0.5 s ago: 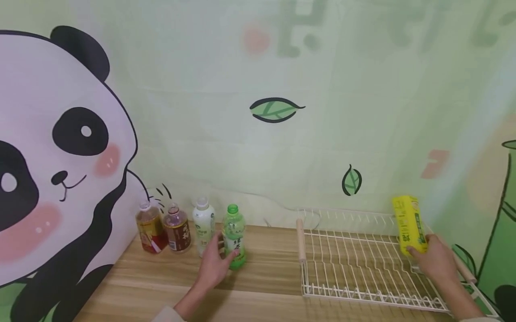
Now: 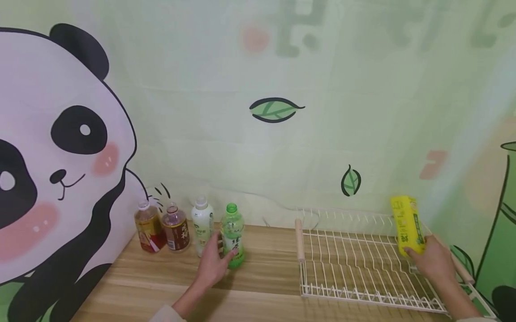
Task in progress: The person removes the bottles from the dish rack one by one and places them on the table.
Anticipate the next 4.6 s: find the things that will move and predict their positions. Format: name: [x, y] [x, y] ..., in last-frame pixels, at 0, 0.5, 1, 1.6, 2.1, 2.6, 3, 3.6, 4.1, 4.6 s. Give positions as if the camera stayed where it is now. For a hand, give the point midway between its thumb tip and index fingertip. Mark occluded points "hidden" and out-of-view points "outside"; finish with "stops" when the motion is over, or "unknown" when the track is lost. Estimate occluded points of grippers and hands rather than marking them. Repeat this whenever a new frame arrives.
yellow drink bottle: [408, 229] [406, 229] [406, 229] [378, 210] [332, 211] [317, 231] [316, 238] [310, 235] [287, 229] [281, 238]
left hand: [230, 234] [230, 234] [224, 241] [239, 216] [290, 204] [306, 221] [302, 229] [298, 229] [278, 227] [274, 230]
right hand: [401, 238] [400, 238] [398, 238] [375, 219] [339, 217] [320, 229] [316, 234] [311, 230] [337, 225] [327, 270]

